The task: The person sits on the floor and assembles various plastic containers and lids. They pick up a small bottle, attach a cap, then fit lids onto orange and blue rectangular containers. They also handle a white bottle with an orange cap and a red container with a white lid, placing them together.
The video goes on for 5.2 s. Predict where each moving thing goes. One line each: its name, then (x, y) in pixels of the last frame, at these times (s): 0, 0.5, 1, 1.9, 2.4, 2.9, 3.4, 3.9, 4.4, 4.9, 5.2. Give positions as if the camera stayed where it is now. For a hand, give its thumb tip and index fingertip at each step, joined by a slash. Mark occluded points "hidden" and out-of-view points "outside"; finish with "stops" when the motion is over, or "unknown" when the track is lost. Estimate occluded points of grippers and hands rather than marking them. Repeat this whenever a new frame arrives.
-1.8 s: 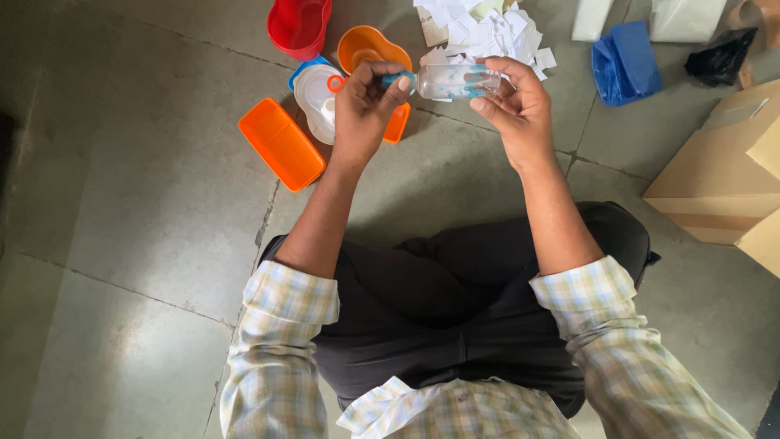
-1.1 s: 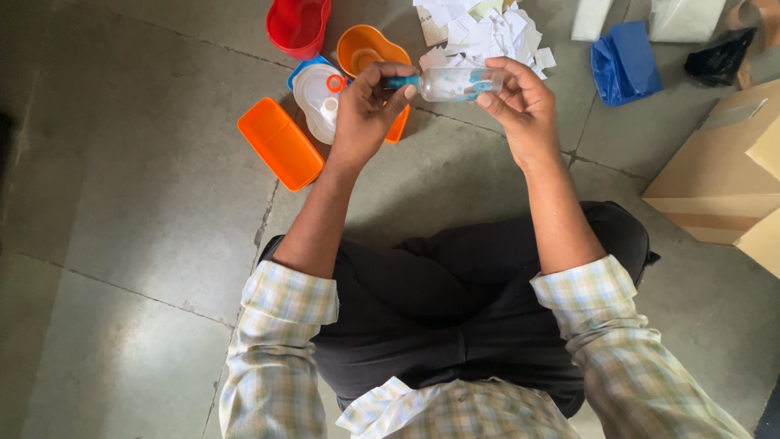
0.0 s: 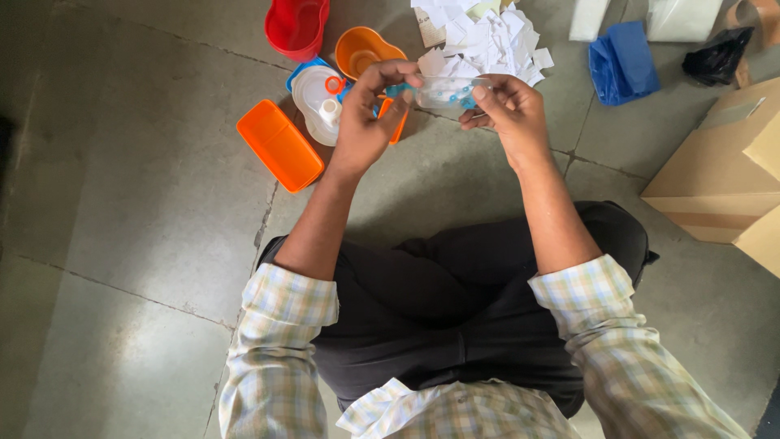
small clear spray bottle with blue top: (439, 93) (440, 88) (440, 86) (439, 86) (434, 93) (436, 89) (408, 115) (413, 129) (413, 145) (419, 128) (413, 135)
left hand: (408, 99)/(411, 70) (394, 81)/(392, 88) (383, 82)/(379, 61) (406, 85)/(404, 69) (405, 85)/(403, 95) (407, 82)/(401, 88) (401, 76)/(406, 90) (421, 88)/(447, 83) (426, 105)/(427, 141) (427, 101)/(448, 95) (423, 95)/(450, 84)
right hand: (479, 91)/(477, 83) (473, 97)/(474, 75) (474, 96)/(477, 73) (470, 103)/(480, 76) (463, 116)/(476, 84) (464, 106)/(474, 74) (424, 141)/(433, 106) (411, 158)/(414, 140) (414, 185)/(417, 177) (424, 149)/(437, 130) (415, 165)/(419, 149)

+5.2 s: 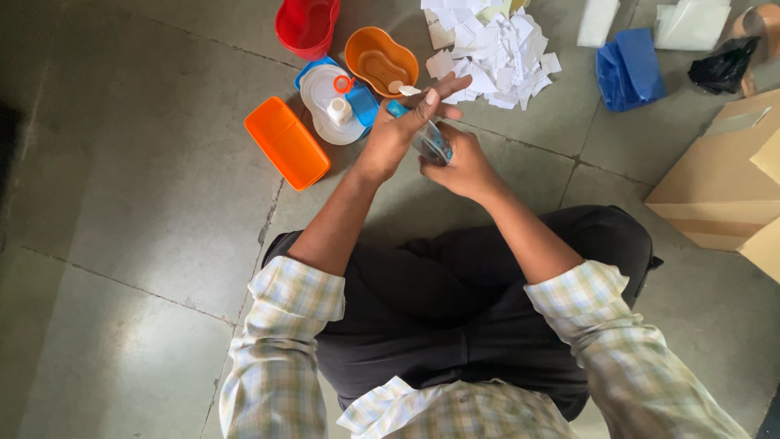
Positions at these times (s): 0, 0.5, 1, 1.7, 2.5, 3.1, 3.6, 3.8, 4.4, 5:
small clear spray bottle with blue top: (423, 133) (419, 142) (477, 90) (479, 119) stops
small orange rectangular container: (404, 124) (404, 124) (404, 124) (404, 124) (399, 122) (410, 140) (414, 140) (413, 140) (410, 136) (409, 129)
left hand: (437, 93)/(463, 83) (433, 96)/(449, 116) (387, 63)/(395, 72) (400, 107)/(398, 110) (401, 157)/(405, 159) (383, 139)/(386, 138) (387, 146)/(392, 143) (390, 147)/(402, 136) (395, 156)/(402, 154) (399, 142)/(409, 137)
right hand: (424, 164)/(428, 147) (417, 185)/(416, 174) (463, 108)/(483, 80) (469, 129)/(481, 102) (453, 124)/(460, 95) (430, 156)/(420, 146) (422, 160)/(423, 155) (425, 157)/(417, 149) (449, 151)/(436, 135) (431, 152)/(432, 123)

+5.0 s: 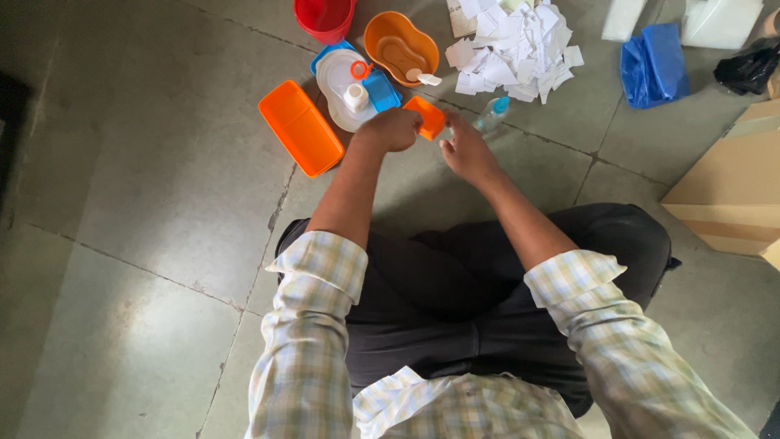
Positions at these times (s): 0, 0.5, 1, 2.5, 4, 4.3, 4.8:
small orange rectangular container: (424, 118) (422, 122) (373, 41) (396, 59) (468, 87) (465, 79) (485, 83)
small blue rectangular lid: (381, 91) (381, 91) (381, 91) (467, 113) (463, 155) (496, 130) (513, 90)
left hand: (410, 133)/(419, 128) (407, 107)/(405, 91) (379, 36)/(372, 12) (376, 29)/(416, 12) (455, 79)/(469, 56) (458, 67)/(466, 44) (480, 104)/(484, 52)
right hand: (442, 144)/(444, 114) (427, 129)/(439, 117) (404, 133)/(405, 122) (487, 96)/(492, 70) (450, 167)/(437, 112) (473, 129)/(465, 115) (524, 83)/(517, 67)

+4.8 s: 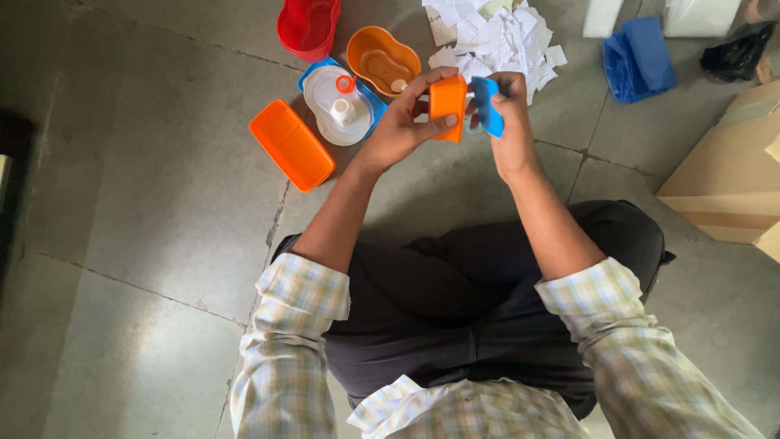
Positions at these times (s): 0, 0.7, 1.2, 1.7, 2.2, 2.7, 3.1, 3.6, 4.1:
small blue rectangular lid: (489, 106) (468, 102) (463, 86) (471, 82) (461, 87) (446, 93) (439, 83) (445, 84) (447, 89)
left hand: (454, 122)/(455, 72) (456, 126)/(446, 75) (452, 125)/(438, 74) (456, 132)/(447, 67) (444, 124)/(444, 76) (440, 127)/(442, 88) (447, 122)/(432, 74) (442, 127)/(433, 75) (441, 125)/(435, 83)
right hand: (497, 99)/(491, 84) (466, 109)/(470, 78) (459, 113)/(459, 76) (450, 120)/(469, 77) (449, 125)/(463, 80) (447, 129)/(455, 83) (455, 116)/(466, 77) (450, 121)/(460, 78) (451, 121)/(462, 82)

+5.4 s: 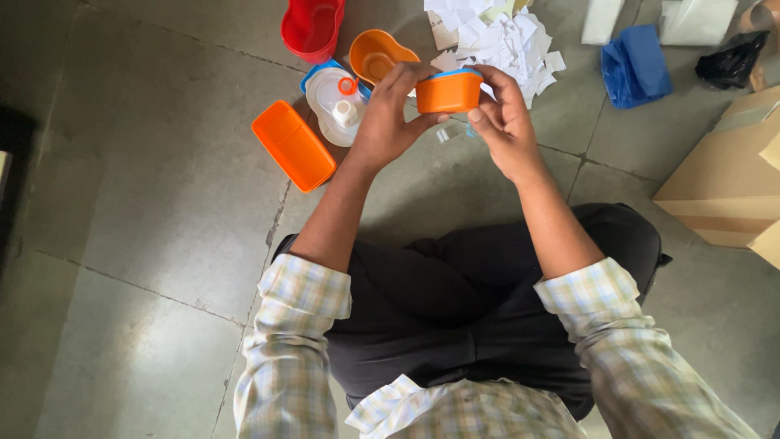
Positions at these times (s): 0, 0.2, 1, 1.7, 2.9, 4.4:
small clear spray bottle with blue top: (472, 128) (472, 128) (472, 128) (472, 128) (472, 128) (453, 108)
small orange rectangular container: (447, 94) (445, 104) (446, 99) (415, 126) hidden hidden
small blue rectangular lid: (450, 73) (454, 86) (444, 77) (418, 114) (400, 173) (400, 173)
small clear bottle cap: (442, 135) (442, 135) (442, 135) (442, 135) (441, 134) (500, 72)
left hand: (448, 118)/(435, 70) (438, 123)/(435, 80) (450, 124)/(431, 74) (409, 140)/(413, 104) (404, 128)/(408, 122) (450, 134)/(448, 94)
right hand: (468, 111)/(476, 65) (449, 129)/(466, 74) (448, 123)/(470, 68) (426, 141)/(428, 110) (442, 155)/(434, 144) (495, 91)/(507, 76)

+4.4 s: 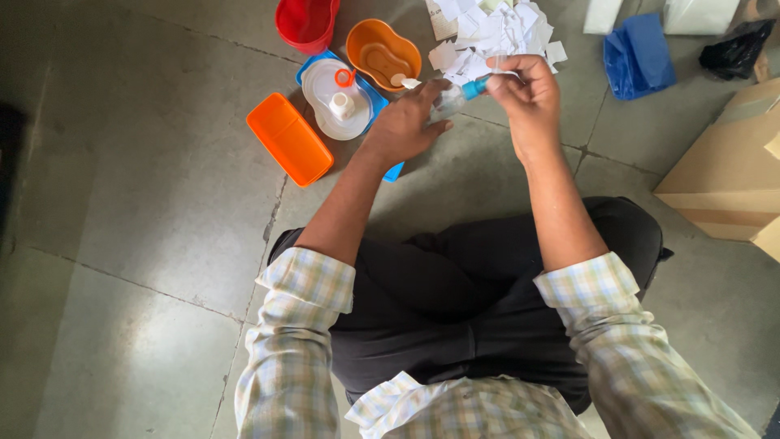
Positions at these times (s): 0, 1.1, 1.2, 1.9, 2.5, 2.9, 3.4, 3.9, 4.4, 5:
small clear spray bottle with blue top: (448, 101) (458, 99) (455, 96) (444, 121) (434, 95) (439, 109) (451, 104) (463, 108) stops
small blue rectangular lid: (394, 172) (394, 172) (394, 172) (394, 172) (394, 172) (394, 172) (394, 172) (394, 172) (394, 160) (410, 142)
small clear bottle cap: (497, 65) (492, 55) (481, 51) (463, 72) (459, 66) (468, 94) stops
left hand: (447, 127)/(444, 87) (465, 108)/(466, 76) (464, 107)/(451, 42) (462, 121)/(463, 58) (438, 116)/(424, 46) (438, 127)/(452, 87) (450, 140)/(459, 75) (406, 153)/(396, 137) (381, 150)/(384, 144) (402, 141)/(397, 128)
right hand: (492, 84)/(504, 68) (487, 85)/(496, 48) (468, 115)/(494, 43) (431, 183)/(481, 61) (448, 137)/(472, 57) (474, 98)/(476, 85) (467, 101)/(475, 83) (469, 103)/(473, 86) (467, 107)/(473, 86) (476, 87)/(489, 68)

